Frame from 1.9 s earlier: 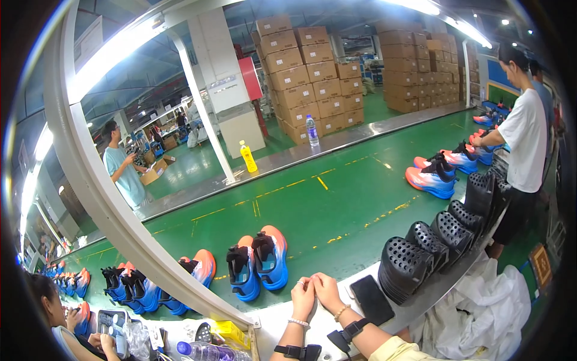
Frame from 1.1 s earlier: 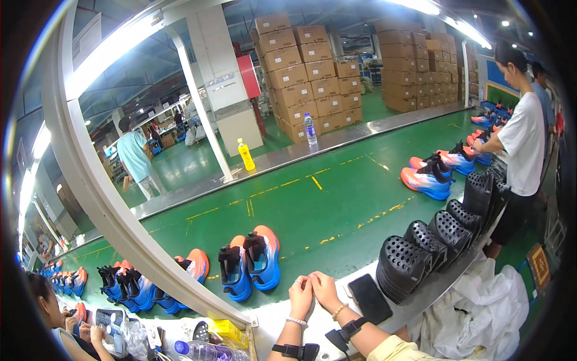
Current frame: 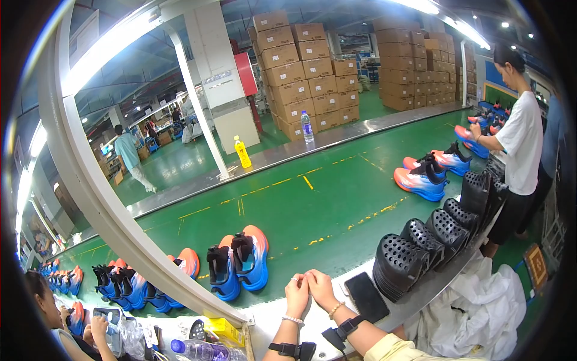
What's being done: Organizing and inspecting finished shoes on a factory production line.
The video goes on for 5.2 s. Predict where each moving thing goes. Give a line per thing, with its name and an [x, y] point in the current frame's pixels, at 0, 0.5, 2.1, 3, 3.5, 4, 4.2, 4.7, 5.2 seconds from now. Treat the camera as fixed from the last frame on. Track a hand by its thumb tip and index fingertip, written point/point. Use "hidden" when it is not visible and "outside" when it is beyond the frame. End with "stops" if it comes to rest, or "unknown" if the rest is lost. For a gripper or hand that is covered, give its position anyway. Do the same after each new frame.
right hand: [308, 273]/[306, 275] [310, 272]/[308, 274] [306, 268]/[304, 269] [481, 137]/[476, 128] [394, 218]/[393, 207] [300, 273]/[297, 275] stops

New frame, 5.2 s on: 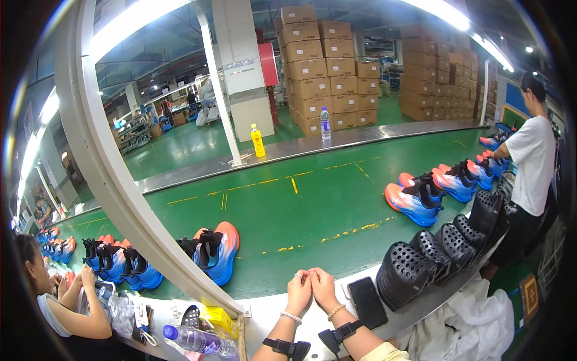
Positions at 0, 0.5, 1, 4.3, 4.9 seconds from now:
left hand: [310, 275]/[310, 275] [312, 274]/[312, 275] [316, 273]/[316, 273] [305, 276]/[307, 278] [389, 220]/[389, 212]

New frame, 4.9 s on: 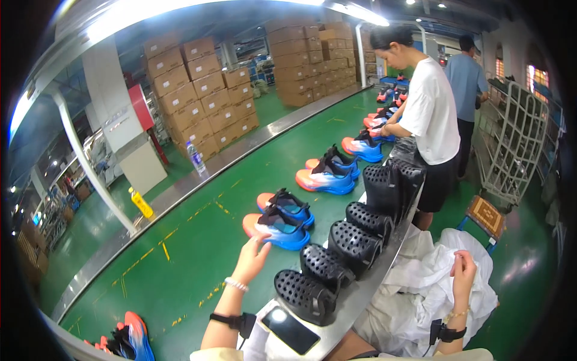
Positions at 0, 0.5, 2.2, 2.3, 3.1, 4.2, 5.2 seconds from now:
blue and coral sneaker: [276, 232] [265, 227] [212, 303] [213, 301] [204, 300] [205, 303] [205, 309]
blue and coral sneaker: [286, 208] [287, 207] [211, 291] stops
black perforated shoe insert: hidden hidden [244, 301] [232, 310] [205, 300] hidden hidden
left hand: [270, 246]/[268, 236] [290, 234]/[290, 210] [224, 314]/[213, 309] [223, 314]/[212, 309] [221, 321]/[211, 316] [223, 329]/[217, 319] [200, 307]/[187, 302]
right hand: [458, 256]/[454, 257] [432, 257]/[433, 259] [268, 311]/[291, 288] [241, 322]/[267, 297] [210, 308]/[225, 303] [204, 296]/[206, 297] [386, 223]/[388, 217]

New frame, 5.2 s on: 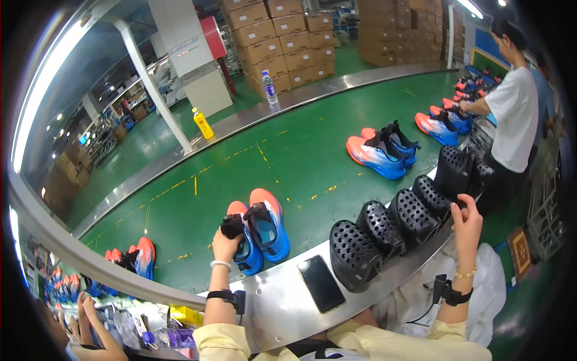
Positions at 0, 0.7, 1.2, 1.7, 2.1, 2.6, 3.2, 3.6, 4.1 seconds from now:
blue and coral sneaker: [243, 238] [234, 239] [205, 247] stops
blue and coral sneaker: [268, 225] [268, 225] [258, 225] [254, 225] [248, 223] [245, 222] [244, 224] [243, 228] [236, 228]
black perforated shoe insert: [433, 196] [436, 197] [437, 192] [297, 258] [248, 219] hidden hidden hidden hidden
left hand: [240, 236]/[228, 227] [232, 225]/[226, 221] [270, 219]/[266, 196] [265, 245]/[258, 232] [271, 250]/[261, 236] [266, 251]/[258, 240] [268, 249]/[257, 241] [258, 249]/[241, 243] [242, 250]/[224, 238]
right hand: [452, 208]/[455, 202] [442, 217]/[459, 206] [448, 213]/[461, 202] [315, 288]/[340, 257] [247, 229]/[260, 219] [259, 222]/[263, 221] [248, 218]/[251, 219] [236, 230]/[240, 223] [388, 170]/[376, 157]

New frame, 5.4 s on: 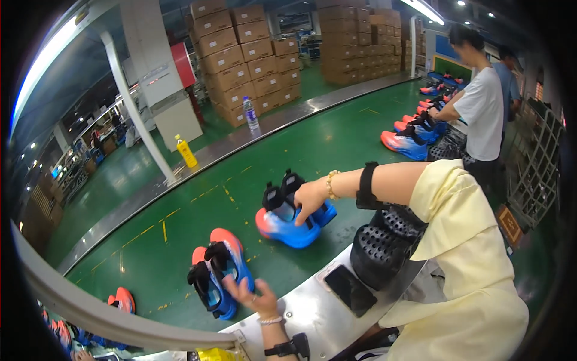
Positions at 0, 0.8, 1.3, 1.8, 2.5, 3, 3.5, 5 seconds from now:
blue and coral sneaker: [287, 227] [277, 249] [273, 251] [268, 257] [256, 257] [250, 257] [252, 258] [237, 268]
blue and coral sneaker: [310, 204] [280, 234] stops
black perforated shoe insert: hidden [415, 210] [415, 210] [386, 198] [272, 236] hidden hidden hidden
left hand: [259, 281]/[243, 278] [293, 269]/[284, 263] [278, 242]/[263, 228] [290, 278]/[268, 268] [289, 278]/[274, 269] [288, 275]/[279, 269] [276, 276]/[269, 271] [231, 268]/[220, 262]
right hand: [297, 226]/[300, 208] [431, 220]/[444, 214] [425, 226]/[439, 217] [406, 225]/[425, 209] [270, 257]/[277, 251] [258, 251]/[263, 248] [259, 271]/[263, 266] [436, 214]/[446, 201]

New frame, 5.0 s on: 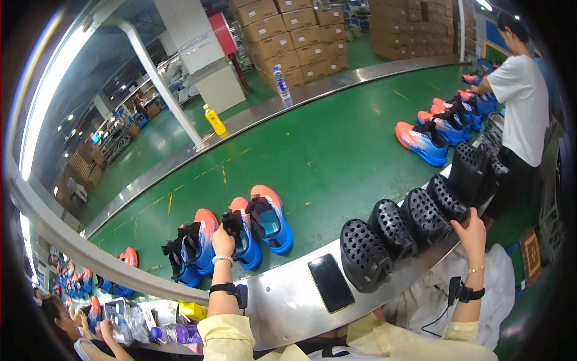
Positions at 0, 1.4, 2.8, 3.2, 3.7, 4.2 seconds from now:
blue and coral sneaker: [242, 234] [213, 246] stops
blue and coral sneaker: [270, 219] [274, 221] [252, 220] [241, 232] [236, 236] [236, 236]
black perforated shoe insert: [447, 198] [362, 215] [282, 203] hidden hidden hidden
left hand: [237, 233]/[228, 226] [281, 218]/[274, 206] [289, 248]/[276, 237] [264, 251]/[248, 243] [274, 256]/[276, 254] [280, 249]/[278, 246]
right hand: [455, 225]/[470, 211] [354, 265]/[385, 235] [266, 210]/[272, 212] [277, 217]/[276, 225] [279, 243]/[280, 250] [278, 246]/[280, 249]

